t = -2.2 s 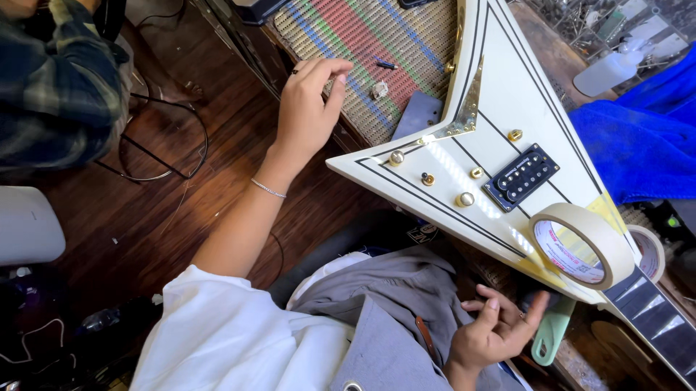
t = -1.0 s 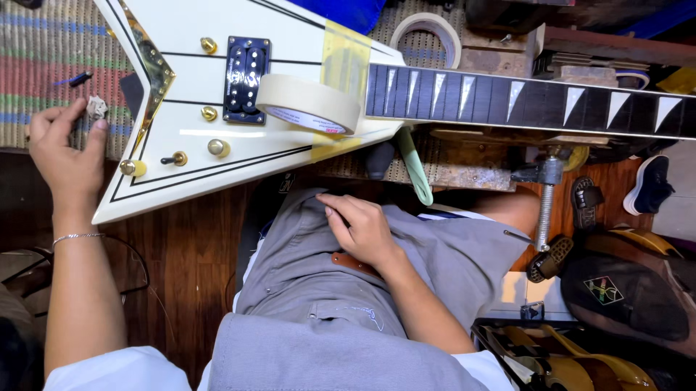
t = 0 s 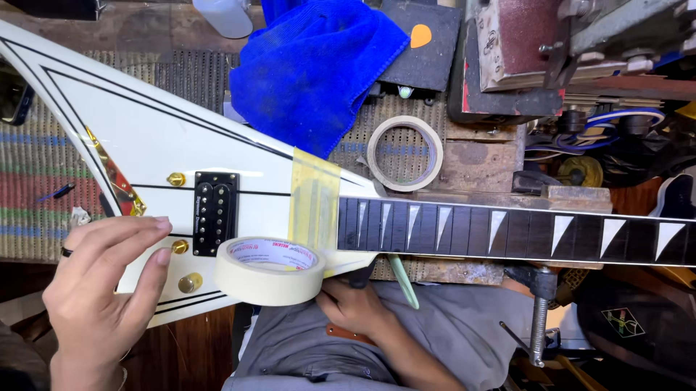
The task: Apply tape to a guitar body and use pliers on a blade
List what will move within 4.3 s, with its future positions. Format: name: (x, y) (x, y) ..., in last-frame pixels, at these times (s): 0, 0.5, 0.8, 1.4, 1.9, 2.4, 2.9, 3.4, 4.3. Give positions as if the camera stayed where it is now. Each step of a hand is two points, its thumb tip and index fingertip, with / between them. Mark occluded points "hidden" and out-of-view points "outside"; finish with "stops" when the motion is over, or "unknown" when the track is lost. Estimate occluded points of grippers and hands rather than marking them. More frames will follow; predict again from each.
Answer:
left hand: (163, 244)/(162, 233) (211, 225)/(237, 212) (177, 315)/(202, 300) (120, 370)/(143, 365) (46, 229)/(49, 217) (39, 222)/(54, 219) (37, 222)/(46, 219) (34, 219)/(45, 217) (33, 221)/(53, 219)
right hand: (318, 291)/(321, 293) (318, 292)/(305, 282) (321, 289)/(308, 278) (310, 296)/(305, 280) (294, 328)/(288, 320) (294, 319)/(289, 309) (296, 306)/(288, 297) (302, 299)/(294, 289) (311, 271)/(308, 255)

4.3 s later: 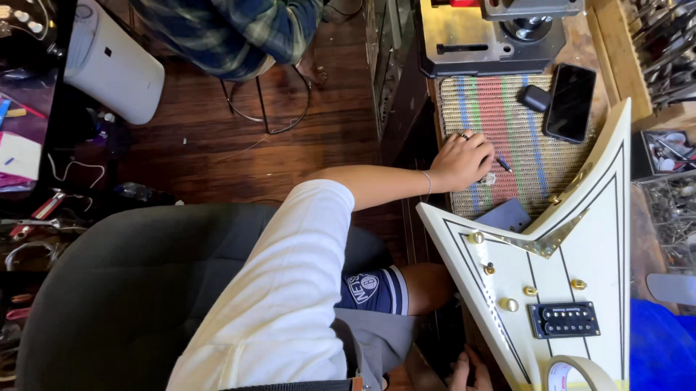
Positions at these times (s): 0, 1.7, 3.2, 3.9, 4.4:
left hand: (492, 156)/(486, 161) (496, 160)/(492, 163) (379, 114)/(392, 113) (212, 174)/(220, 167) (219, 168)/(227, 162)
right hand: (464, 355)/(466, 343) (408, 287)/(404, 286) (331, 159)/(332, 145) (268, 155)/(265, 143) (219, 145)/(213, 141)

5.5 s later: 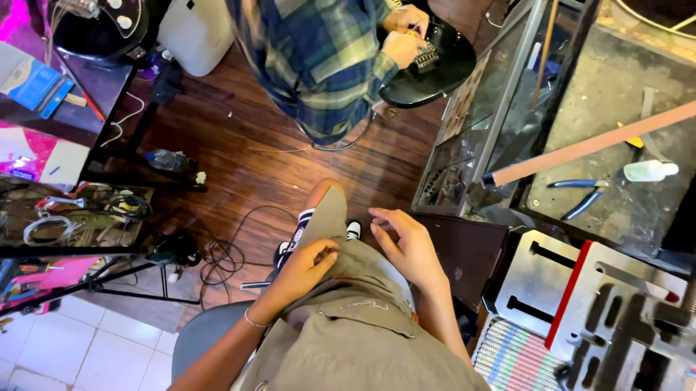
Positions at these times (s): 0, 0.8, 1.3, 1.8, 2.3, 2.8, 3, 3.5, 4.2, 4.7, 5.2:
long sanding beam with reddish abrasive: (593, 143) (639, 92) (639, 100) (642, 121) (638, 129) (622, 145) (622, 145) (622, 145) (622, 145) (622, 145) outside
left hand: (336, 254)/(340, 249) (407, 151)/(414, 151) (432, 136)/(438, 136) (447, 139)/(452, 140) (449, 139)/(453, 141) (463, 146)/(466, 148) (474, 161)/(477, 163) (477, 172)/(479, 181) (508, 207)/(502, 209) (611, 133)/(587, 131) outside
right hand: (375, 227)/(370, 212) (498, 157)/(537, 138) (514, 172)/(534, 146) (525, 189)/(543, 164) (527, 193)/(545, 169) (537, 102)/(550, 79) (440, 46)/(430, 36) (351, 76)/(346, 108) (469, 37)/(396, 79) (573, 12)/(522, 19) outside

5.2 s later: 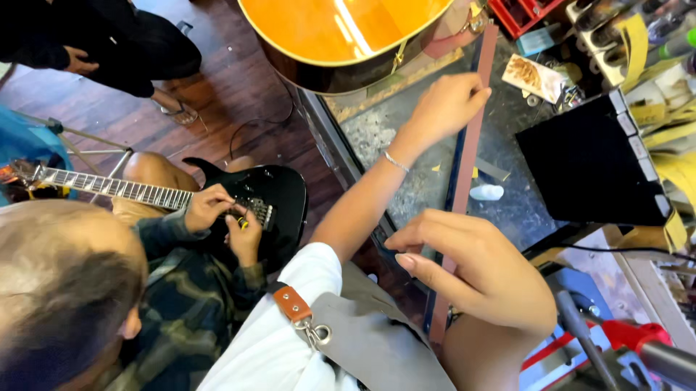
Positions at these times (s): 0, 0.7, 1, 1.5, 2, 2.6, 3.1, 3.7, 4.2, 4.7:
long sanding beam with reddish abrasive: (464, 174) (408, 271) outside stops
left hand: (487, 89)/(473, 106) (422, 218)/(428, 214) (391, 317)/(392, 308) outside outside outside outside outside outside outside
right hand: (404, 258)/(390, 253) (321, 383)/(322, 364) outside outside outside outside outside outside outside outside

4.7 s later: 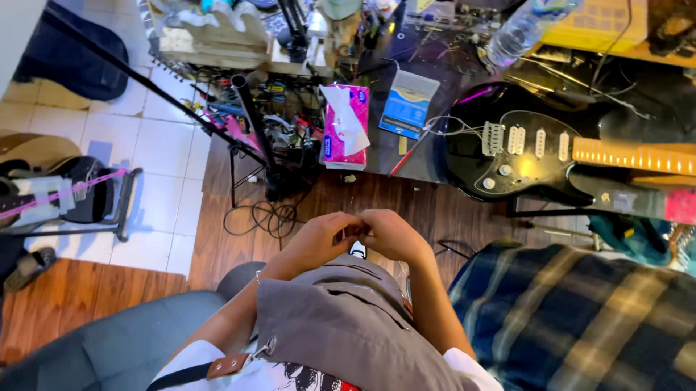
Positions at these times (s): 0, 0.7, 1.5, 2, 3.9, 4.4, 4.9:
gray padded swivel chair: (103, 348) (103, 348) (103, 348) (103, 348) (103, 348) outside outside
left hand: (355, 239)/(362, 224) (332, 262)/(326, 260) (219, 271)/(219, 267) outside (243, 349)/(228, 360) outside (216, 388)/outside
right hand: (358, 238)/(363, 236) (340, 261)/(341, 257) (241, 259)/(240, 255) (85, 385)/outside unknown

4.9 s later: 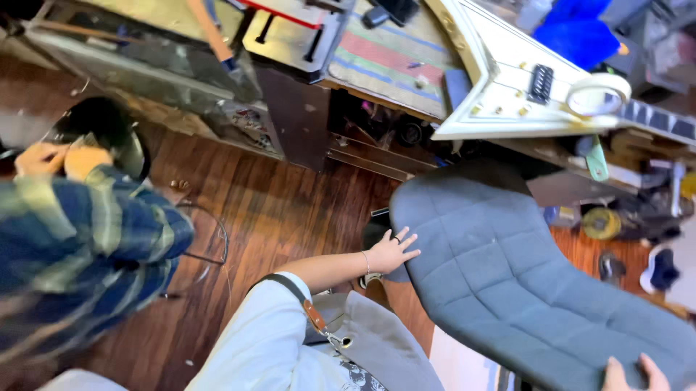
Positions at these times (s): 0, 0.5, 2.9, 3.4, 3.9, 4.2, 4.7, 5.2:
gray padded swivel chair: (511, 277) (568, 294) hidden hidden hidden hidden hidden hidden
left hand: (394, 261)/(419, 252) (403, 274)/(418, 255) outside outside outside outside outside outside
right hand: (612, 362)/(638, 357) (634, 366)/(668, 363) unknown

